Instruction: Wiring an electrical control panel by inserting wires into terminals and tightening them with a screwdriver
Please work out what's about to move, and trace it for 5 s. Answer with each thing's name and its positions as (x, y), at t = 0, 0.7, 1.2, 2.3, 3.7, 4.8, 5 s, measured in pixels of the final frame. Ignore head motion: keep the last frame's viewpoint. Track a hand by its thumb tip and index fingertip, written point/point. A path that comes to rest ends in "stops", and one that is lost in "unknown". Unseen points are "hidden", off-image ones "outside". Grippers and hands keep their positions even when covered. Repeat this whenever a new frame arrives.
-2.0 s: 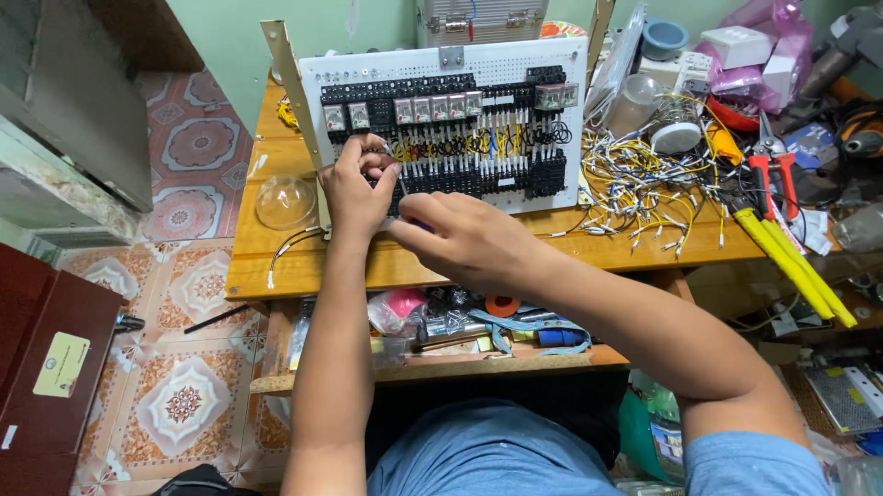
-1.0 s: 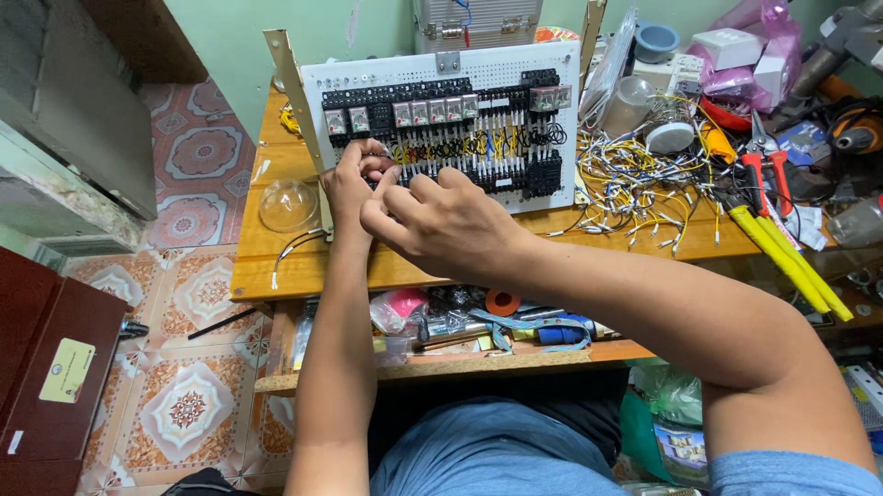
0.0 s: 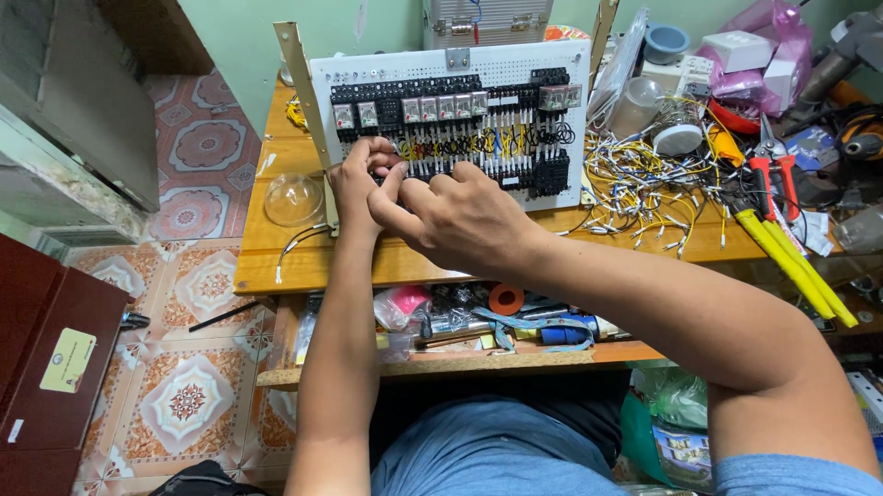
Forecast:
orange and blue screwdriver: hidden hidden (484, 222) (543, 213) (534, 218) (531, 212) (522, 178)
left hand: (403, 168)/(391, 150) (405, 167)/(393, 151) (395, 158)/(391, 149) (401, 148)/(396, 144) (403, 155)/(403, 154) (399, 150)/(400, 151) (398, 147)/(399, 149)
right hand: (411, 214)/(385, 174) (414, 220)/(387, 181) (476, 221)/(483, 204) (565, 187)/(561, 191) (548, 198)/(549, 201) (548, 198)/(551, 197) (538, 183)/(548, 171)

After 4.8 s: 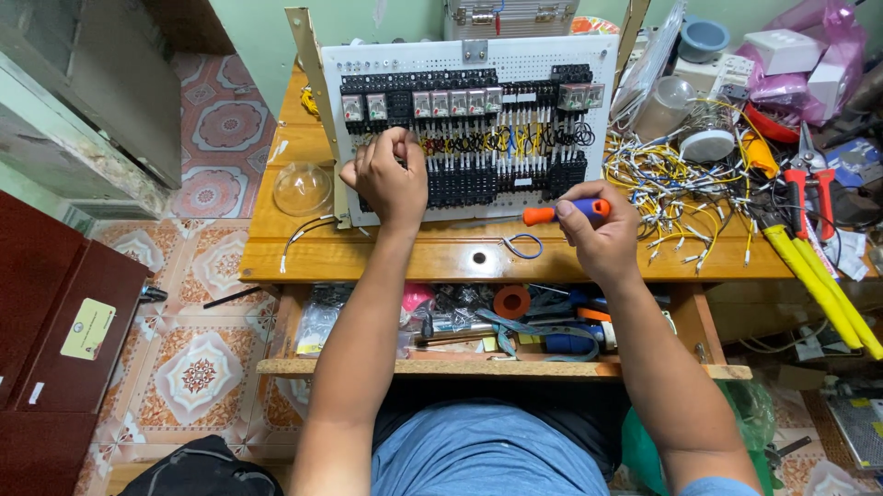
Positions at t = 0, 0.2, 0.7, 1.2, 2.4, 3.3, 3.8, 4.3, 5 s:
orange and blue screwdriver: (541, 215) (531, 181) (452, 148) hidden (402, 128) (417, 133) (570, 183) outside (753, 220)
tangle of yellow, black and white wires: (673, 190) (673, 190) (673, 190) (673, 190) (673, 190) (673, 190) (673, 190) (673, 190) (697, 192)
left hand: (408, 143)/(409, 144) (407, 140)/(408, 142) (404, 135)/(406, 140) (409, 132)/(406, 136) (399, 148)/(399, 151) (402, 140)/(401, 158) (416, 136)/(407, 151) (431, 144)/(427, 150) (425, 146)/(416, 164)
right hand: (559, 202)/(563, 200) (547, 188)/(559, 175) (448, 160)/(455, 148) (411, 146)/(420, 140) (405, 137)/(388, 120) (413, 147)/(411, 145) (587, 154)/(602, 154) outside (730, 229)/(739, 216)

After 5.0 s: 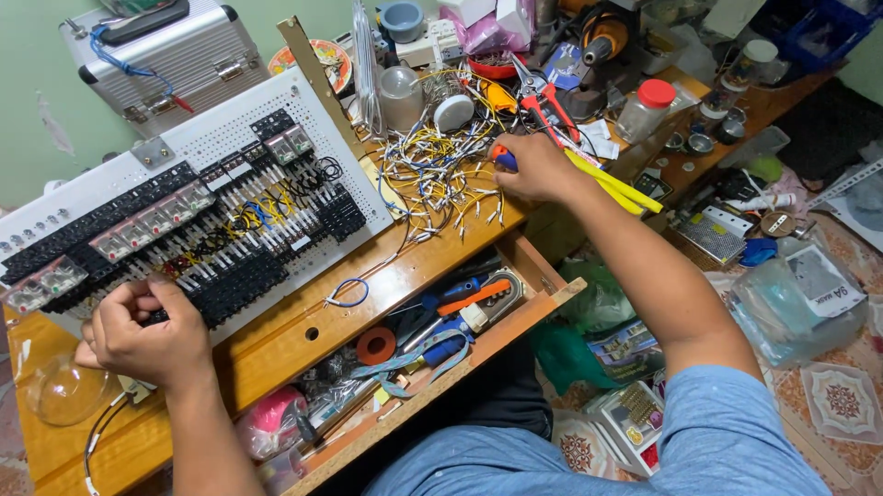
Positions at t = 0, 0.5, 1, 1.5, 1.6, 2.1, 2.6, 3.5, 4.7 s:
orange and blue screwdriver: (505, 160) (487, 169) (491, 161) (460, 145) (463, 136) (451, 135) (456, 155) (455, 175) (459, 164)
right hand: (494, 177)/(495, 161) (491, 186)/(488, 170) (499, 177)/(491, 166) (468, 167)/(452, 134) (478, 159)/(450, 129) (455, 149)/(456, 139) (466, 176)/(462, 151) (457, 191)/(468, 185) (463, 185)/(472, 171)

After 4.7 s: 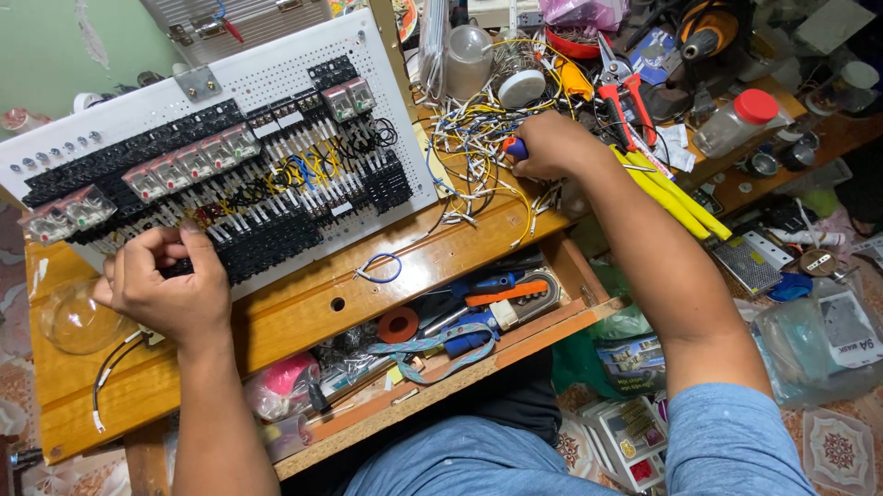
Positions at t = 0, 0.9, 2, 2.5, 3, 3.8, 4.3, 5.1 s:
orange and blue screwdriver: (516, 147) (519, 114) (538, 119) (494, 105) (543, 70) (349, 237) (356, 241) (339, 278)
short black wire with white ends: hidden hidden hidden hidden (512, 93) (294, 262) (297, 254) (308, 286)
left hand: (182, 233)/(176, 241) (180, 227)/(175, 240) (180, 232)/(174, 239) (178, 228)/(173, 238) (179, 226)/(176, 239) (283, 273)/(306, 271) (275, 276)/(296, 258) (317, 285)/(307, 269)
right hand: (516, 171)/(528, 157) (509, 136)/(516, 126) (523, 153)/(514, 138) (503, 124)/(488, 102) (515, 103)/(517, 90) (304, 259)/(299, 248) (319, 255)/(312, 247) (314, 302)/(319, 310)

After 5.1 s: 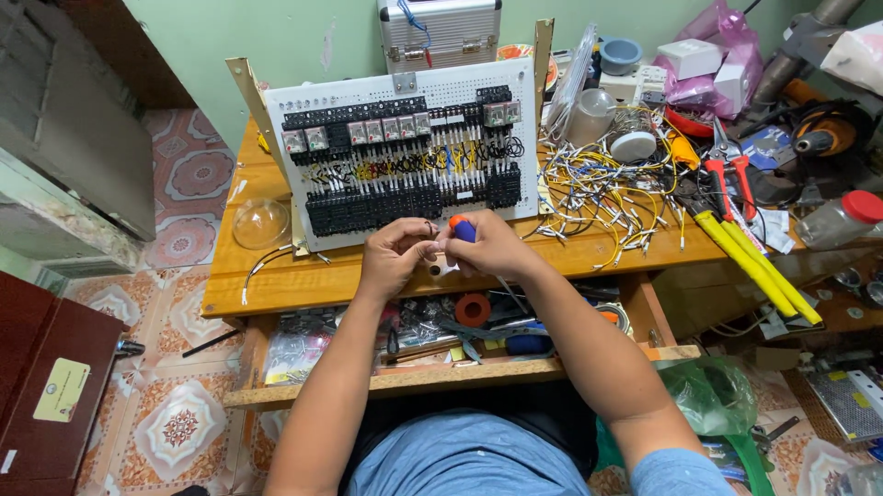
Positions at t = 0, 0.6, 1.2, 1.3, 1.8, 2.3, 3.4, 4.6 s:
orange and blue screwdriver: (465, 233) (472, 222) (471, 221) (470, 223) (469, 225) (461, 234) (459, 235) (446, 248)
short black wire with white ends: (436, 237) (439, 241) (441, 244) (441, 249) (440, 249) (426, 232) stops
left hand: (438, 243)/(435, 229) (435, 238)/(441, 249) (436, 242)/(446, 233) (436, 240)/(447, 241) (438, 243)/(446, 241) (420, 228)/(429, 225) stops
right hand: (441, 245)/(443, 252) (440, 220)/(453, 235) (440, 219)/(451, 234) (439, 222)/(452, 235) (440, 224)/(452, 239) (430, 247)/(437, 244) (425, 242)/(426, 245) (434, 259)/(441, 250)

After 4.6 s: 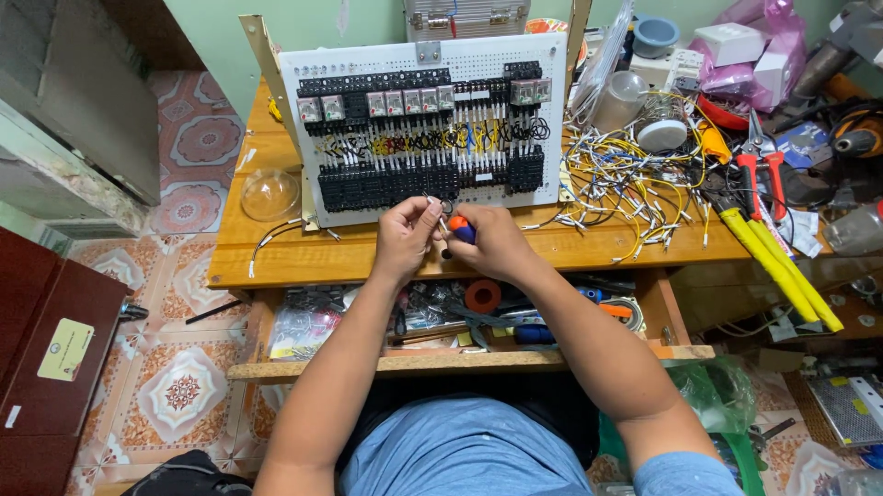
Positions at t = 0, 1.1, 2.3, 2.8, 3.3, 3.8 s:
orange and blue screwdriver: (464, 231) (479, 214) (473, 219) stops
short black wire with white ends: (440, 208) (441, 209) (355, 143) (348, 139) stops
left hand: (439, 204)/(444, 205) (440, 206)/(438, 199) (360, 153)/(356, 145) (362, 152)/(357, 131) stops
right hand: (451, 242)/(458, 233) (451, 214)/(452, 209) (446, 218)/(446, 214) (446, 222)/(446, 217) stops

